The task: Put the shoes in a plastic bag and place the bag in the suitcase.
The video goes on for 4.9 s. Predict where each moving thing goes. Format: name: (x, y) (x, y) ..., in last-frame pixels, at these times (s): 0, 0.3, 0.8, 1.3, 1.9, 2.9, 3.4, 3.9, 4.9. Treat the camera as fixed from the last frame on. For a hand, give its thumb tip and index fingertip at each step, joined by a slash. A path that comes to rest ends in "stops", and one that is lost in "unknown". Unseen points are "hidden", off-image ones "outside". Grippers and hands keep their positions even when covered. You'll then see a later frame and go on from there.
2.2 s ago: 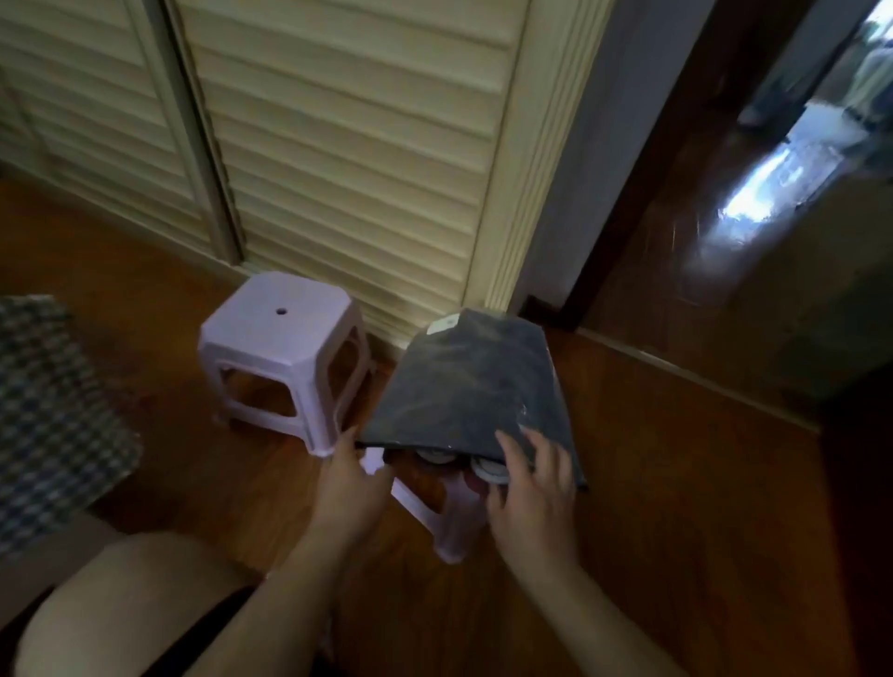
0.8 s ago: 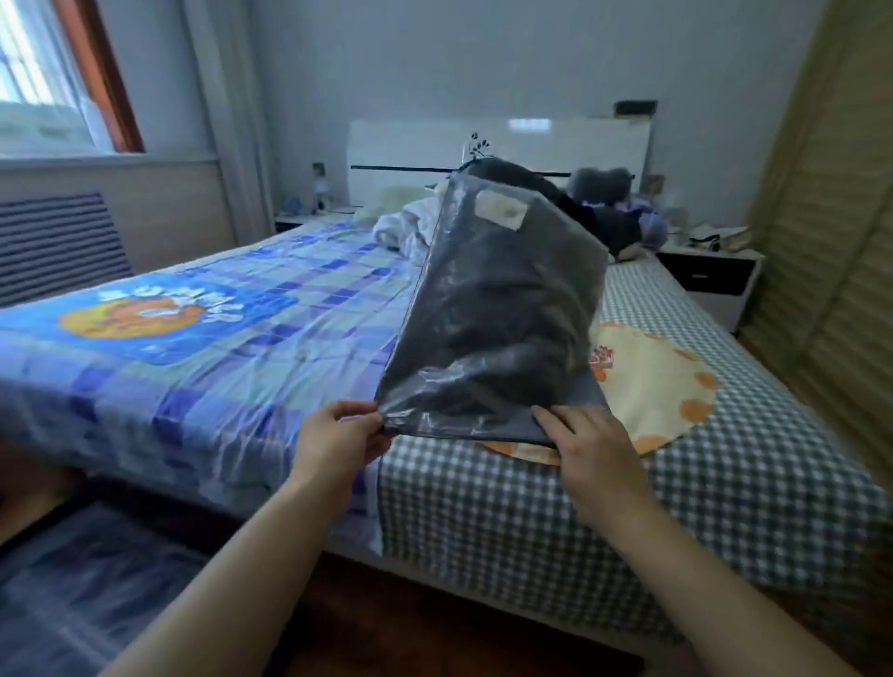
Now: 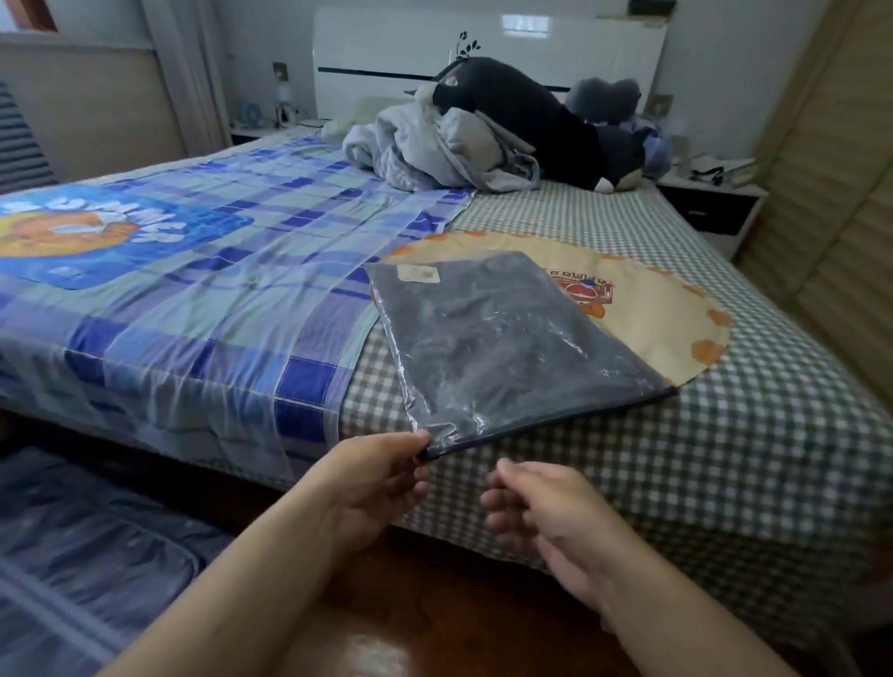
translucent plastic zip bag: (500, 342) (504, 341) (491, 332) (471, 326) (485, 323) hidden hidden hidden (466, 308)
left hand: (433, 441)/(439, 445) (454, 440)/(450, 451) (378, 408)/(366, 415) (442, 423)/(435, 396) (463, 372)/(457, 381) outside outside outside (454, 416)/(460, 373)
right hand: (497, 461)/(484, 485) (443, 455)/(444, 473) (565, 398)/(575, 404) (602, 389)/(600, 396) (580, 390)/(574, 405) outside unknown

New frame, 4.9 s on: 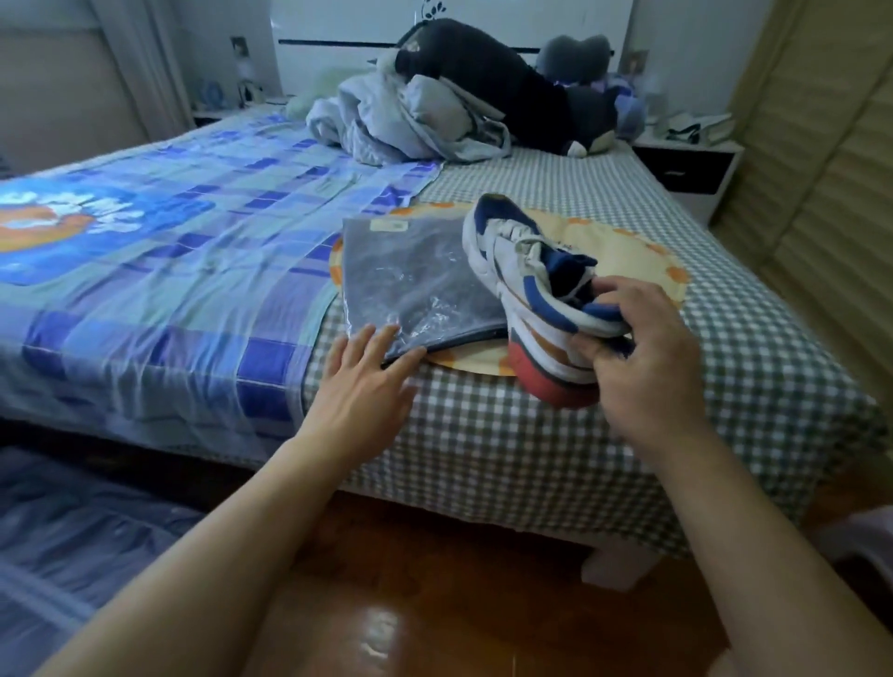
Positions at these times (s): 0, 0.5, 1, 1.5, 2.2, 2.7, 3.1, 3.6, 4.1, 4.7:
translucent plastic zip bag: (416, 279) (416, 279) (419, 269) (428, 271) (451, 268) (450, 272) (429, 275) (435, 273) (536, 291) (536, 291)
white and blue sneaker: (537, 297) (534, 311) (561, 329) (583, 357) (558, 347) (511, 294) (499, 282) (491, 268) (501, 271) (501, 271)
left hand: (411, 386)/(416, 343) (423, 377)/(422, 330) (420, 343)/(416, 321) (392, 312)/(411, 268) (427, 344)/(490, 269) (396, 345)/(465, 275) (370, 347)/(432, 274) (383, 329)/(429, 287) (600, 450)/(634, 422) outside
right hand: (577, 338)/(586, 312) (581, 364)/(592, 331) (606, 381)/(613, 354) (665, 402)/(667, 373) (592, 367)/(595, 344) (539, 288)/(561, 289) (528, 277)/(543, 251) (518, 253)/(548, 245) (789, 517)/(781, 489) outside

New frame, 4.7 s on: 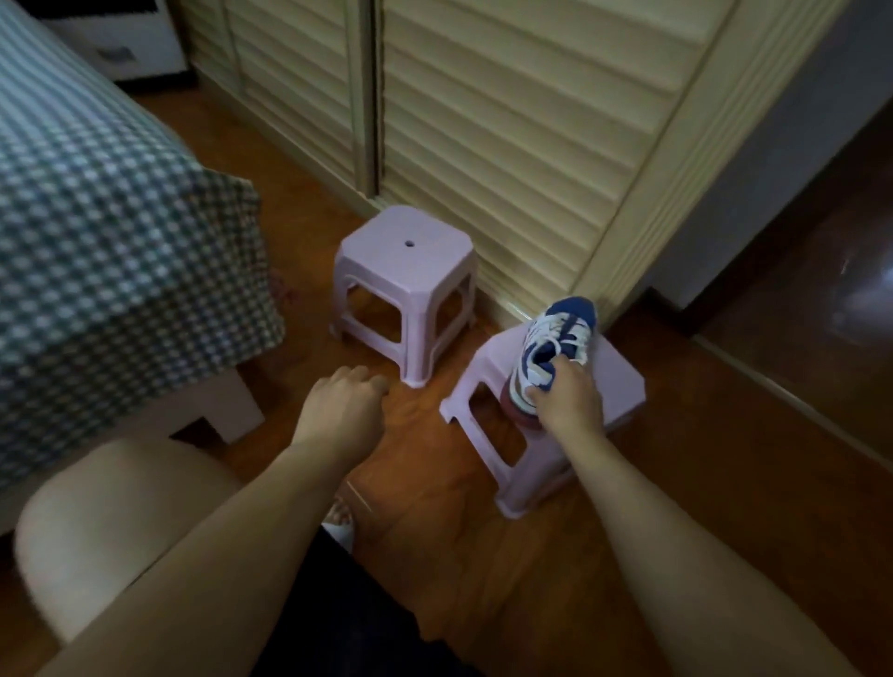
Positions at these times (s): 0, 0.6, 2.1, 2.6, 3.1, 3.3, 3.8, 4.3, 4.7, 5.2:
white and blue sneaker: (550, 353) outside outside outside outside outside outside outside outside outside
left hand: (370, 400)/(380, 392) outside outside outside outside outside outside outside outside outside
right hand: (532, 383)/(551, 363) outside outside outside outside outside outside outside outside outside

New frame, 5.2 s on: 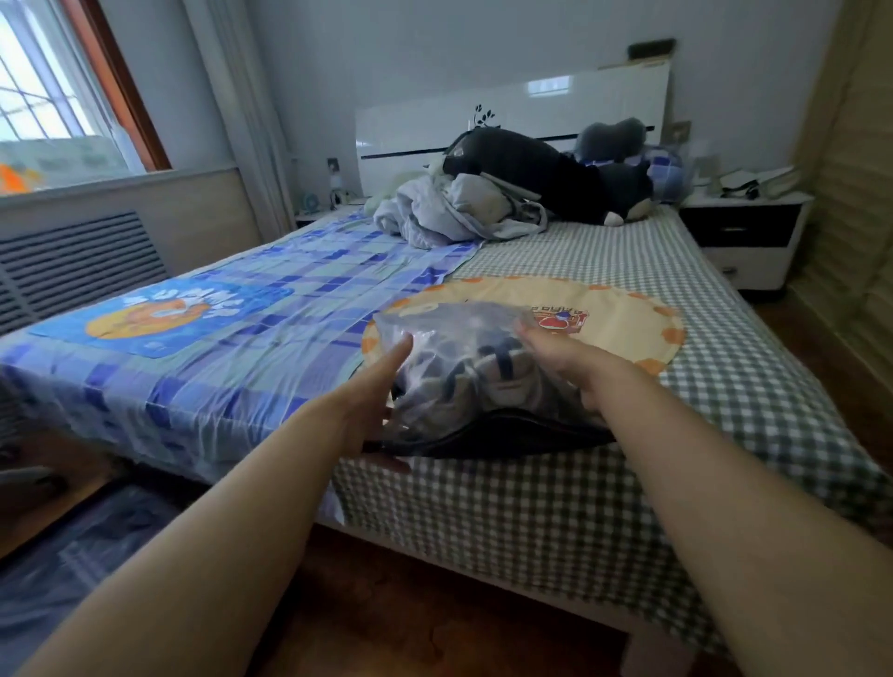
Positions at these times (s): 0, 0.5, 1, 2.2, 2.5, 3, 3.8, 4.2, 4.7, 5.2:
translucent plastic zip bag: (474, 380) (315, 396) outside outside outside outside outside outside outside outside
white and blue sneaker: (508, 370) (305, 391) outside outside outside outside outside outside outside outside
white and blue sneaker: (438, 384) (317, 411) outside outside outside outside outside outside outside outside
left hand: (418, 329)/(422, 375) (315, 453)/(306, 425) outside outside outside outside outside outside outside outside
right hand: (509, 314)/(528, 347) (373, 420)/(361, 394) outside outside outside outside outside outside outside outside

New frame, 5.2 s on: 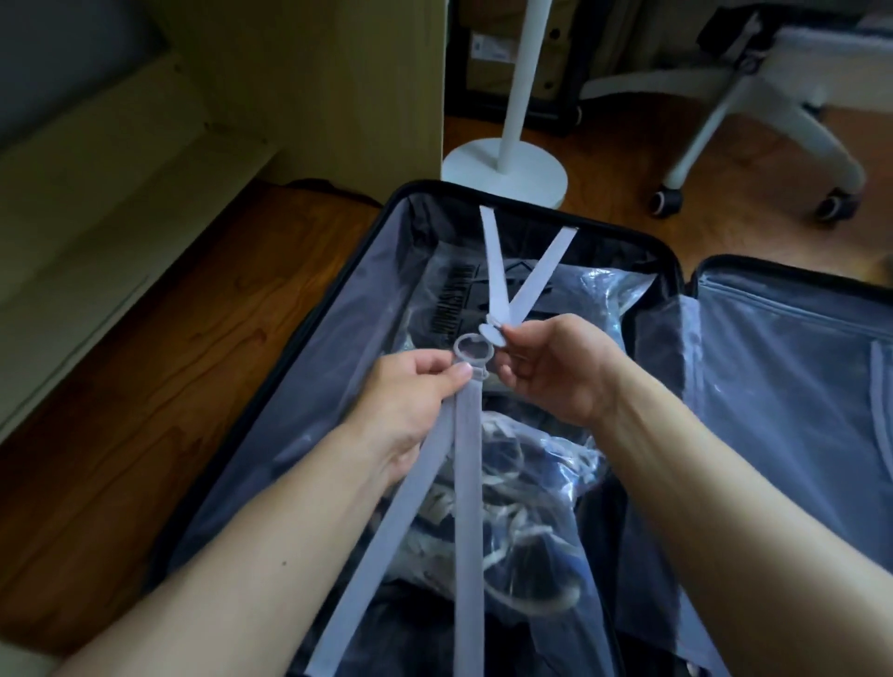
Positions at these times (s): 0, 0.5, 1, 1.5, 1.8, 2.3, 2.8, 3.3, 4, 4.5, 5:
black hard-shell suitcase: (642, 468) (642, 468) (642, 468) (642, 468) (642, 468) (642, 468) (642, 468) (643, 481) (735, 533) outside (742, 447)
grey luggage strap with buckle: (444, 482) (459, 477) (464, 479) (470, 480) (471, 488) (502, 571) stops
grey luggage strap with buckle: (513, 276) (519, 277) (526, 280) (525, 278) (515, 286) (509, 294) (509, 294) (509, 294) (509, 294) (509, 294) hidden
left hand: (469, 371)/(479, 374) (487, 365)/(479, 346) (486, 364)/(482, 342) (500, 368)/(499, 343) (488, 385)/(481, 365) (509, 447)/(485, 402) (797, 666)/(784, 602) outside outside unknown
right hand: (498, 341)/(482, 334) (502, 346)/(490, 341) (519, 351)/(514, 343) (528, 345)/(524, 336) (506, 364)/(504, 367) (530, 468)/(535, 413) outside outside unknown

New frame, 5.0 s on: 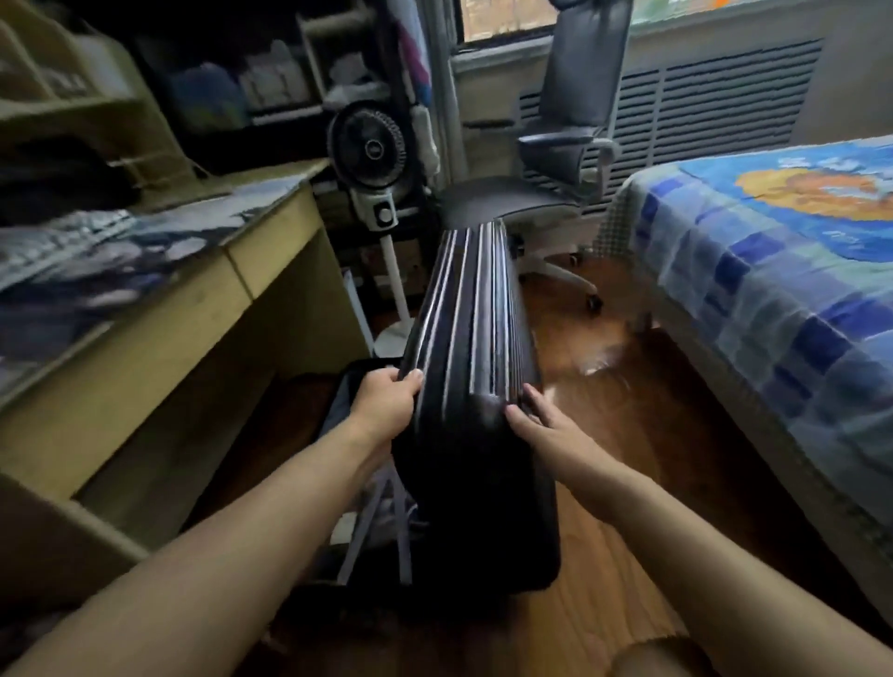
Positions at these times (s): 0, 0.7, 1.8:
black hard-shell suitcase: (453, 419) (393, 456) (383, 459)
left hand: (424, 369)/(428, 393) (295, 482)/(273, 473) (250, 520)/(220, 516)
right hand: (502, 407)/(518, 382) (440, 472)/(466, 442) (431, 506)/(475, 486)

